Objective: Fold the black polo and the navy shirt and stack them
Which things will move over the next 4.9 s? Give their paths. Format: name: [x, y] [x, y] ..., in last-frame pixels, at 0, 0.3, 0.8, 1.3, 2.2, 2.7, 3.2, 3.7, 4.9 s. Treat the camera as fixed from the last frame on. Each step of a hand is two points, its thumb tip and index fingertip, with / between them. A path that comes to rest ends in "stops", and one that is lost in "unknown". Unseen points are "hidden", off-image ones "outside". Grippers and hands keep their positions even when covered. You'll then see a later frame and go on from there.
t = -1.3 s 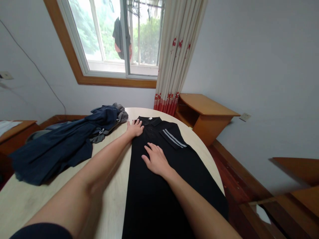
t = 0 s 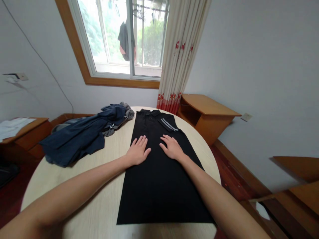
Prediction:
black polo shirt: [159, 163] [156, 164] [156, 169] [152, 168] [152, 164] [150, 161] [146, 158] [147, 157] [146, 150]
left hand: [150, 149]/[148, 139] [153, 206]/[157, 180] [134, 226]/[146, 196] [180, 219]/[191, 195] [170, 218]/[184, 202] [170, 228]/[173, 220] [161, 233]/[164, 221] [154, 228]/[154, 230] [160, 199]/[169, 189]
right hand: [160, 144]/[159, 138] [166, 144]/[166, 139] [183, 161]/[187, 151] [175, 165]/[176, 147] [171, 127]/[170, 127] [169, 123]/[169, 125] [154, 120]/[156, 120] [154, 127]/[157, 123] unknown

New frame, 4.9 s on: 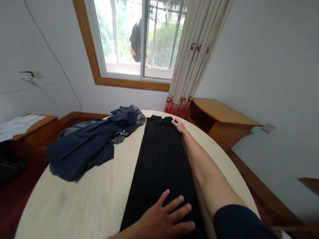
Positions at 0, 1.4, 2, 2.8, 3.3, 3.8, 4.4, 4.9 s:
black polo shirt: [162, 166] [165, 197] [171, 178] [168, 218] [163, 195] [161, 195] [161, 194] [160, 188]
left hand: outside/[195, 227] [127, 206]/[141, 205] [148, 158]/[143, 161] [137, 229]/[132, 214] [143, 153]/[139, 146] [141, 153]/[139, 151] [138, 153]/[140, 147] [152, 166]/[149, 152]

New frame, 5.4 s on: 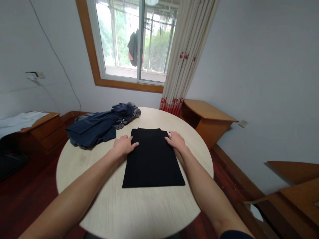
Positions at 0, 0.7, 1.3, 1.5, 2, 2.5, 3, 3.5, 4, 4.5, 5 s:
black polo shirt: [152, 157] [153, 143] [152, 141] [153, 141] [154, 139] [152, 136] [153, 137] [156, 144] [155, 143] [157, 143] [160, 155]
left hand: [138, 143]/[132, 138] [148, 142]/[149, 138] [142, 142]/[140, 136] [133, 142]/[136, 137] [133, 147]/[141, 146] [140, 129]/[137, 129] [141, 138]/[136, 130] [141, 147]/[137, 137] [153, 145]/[149, 138] [144, 141]/[140, 135] [147, 146]/[144, 147]
right hand: [165, 138]/[168, 133] [157, 136]/[157, 130] [165, 136]/[166, 132] unknown

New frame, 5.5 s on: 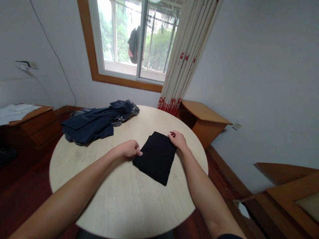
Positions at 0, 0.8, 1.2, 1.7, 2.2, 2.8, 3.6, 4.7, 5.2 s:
black polo shirt: [156, 157] [155, 157] [151, 155] [157, 145] [162, 133] [187, 131] stops
navy button shirt: [92, 123] [92, 123] [92, 123] [92, 123] [92, 123] [92, 123] [92, 123] [142, 151] [147, 157]
left hand: [143, 155]/[136, 155] [162, 166]/[164, 153] [169, 183]/[172, 165] [151, 160]/[160, 150] [131, 139]/[132, 134] [132, 139]/[132, 135] [101, 124]/[101, 124] [140, 134]/[140, 131] [143, 154]/[152, 141]
right hand: [168, 135]/[168, 133] [160, 136]/[159, 132] [154, 140]/[151, 134] [162, 137]/[163, 132] [158, 141]/[159, 133] [181, 135]/[183, 132] [169, 135]/[169, 133] [156, 139]/[152, 134] [163, 133]/[159, 128]

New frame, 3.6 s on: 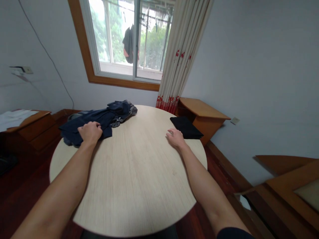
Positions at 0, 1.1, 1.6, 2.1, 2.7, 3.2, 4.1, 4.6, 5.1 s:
navy button shirt: [90, 125] [141, 151] [145, 156] [144, 160] [143, 156] [139, 172] [145, 181] [145, 176] [145, 173]
left hand: [99, 126]/[99, 126] [138, 134]/[139, 131] [143, 154]/[150, 140] [141, 133]/[142, 134] [118, 126]/[121, 123] [105, 123]/[109, 124] [138, 150]/[140, 141] [135, 148]/[133, 145] [117, 126]/[118, 125]
right hand: [167, 134]/[167, 131] [154, 138]/[150, 133] [161, 132]/[157, 127] [143, 149]/[138, 143] [154, 141]/[150, 136] [152, 140]/[150, 139] [153, 142]/[152, 137] [165, 127]/[169, 130] [168, 131]/[169, 130]

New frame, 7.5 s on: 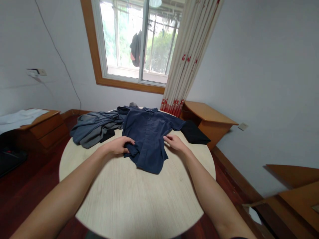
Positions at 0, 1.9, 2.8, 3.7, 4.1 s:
navy button shirt: [149, 136] [148, 160] [148, 165] [150, 166] [150, 164]
left hand: [127, 151]/[134, 146] [87, 132]/[103, 139] [135, 152]/[135, 142] [126, 130]/[120, 126] [118, 131]/[113, 131]
right hand: [163, 139]/[164, 142] [209, 127]/[197, 133] [169, 143]/[170, 137] [181, 128]/[182, 125] [175, 132]/[176, 127]

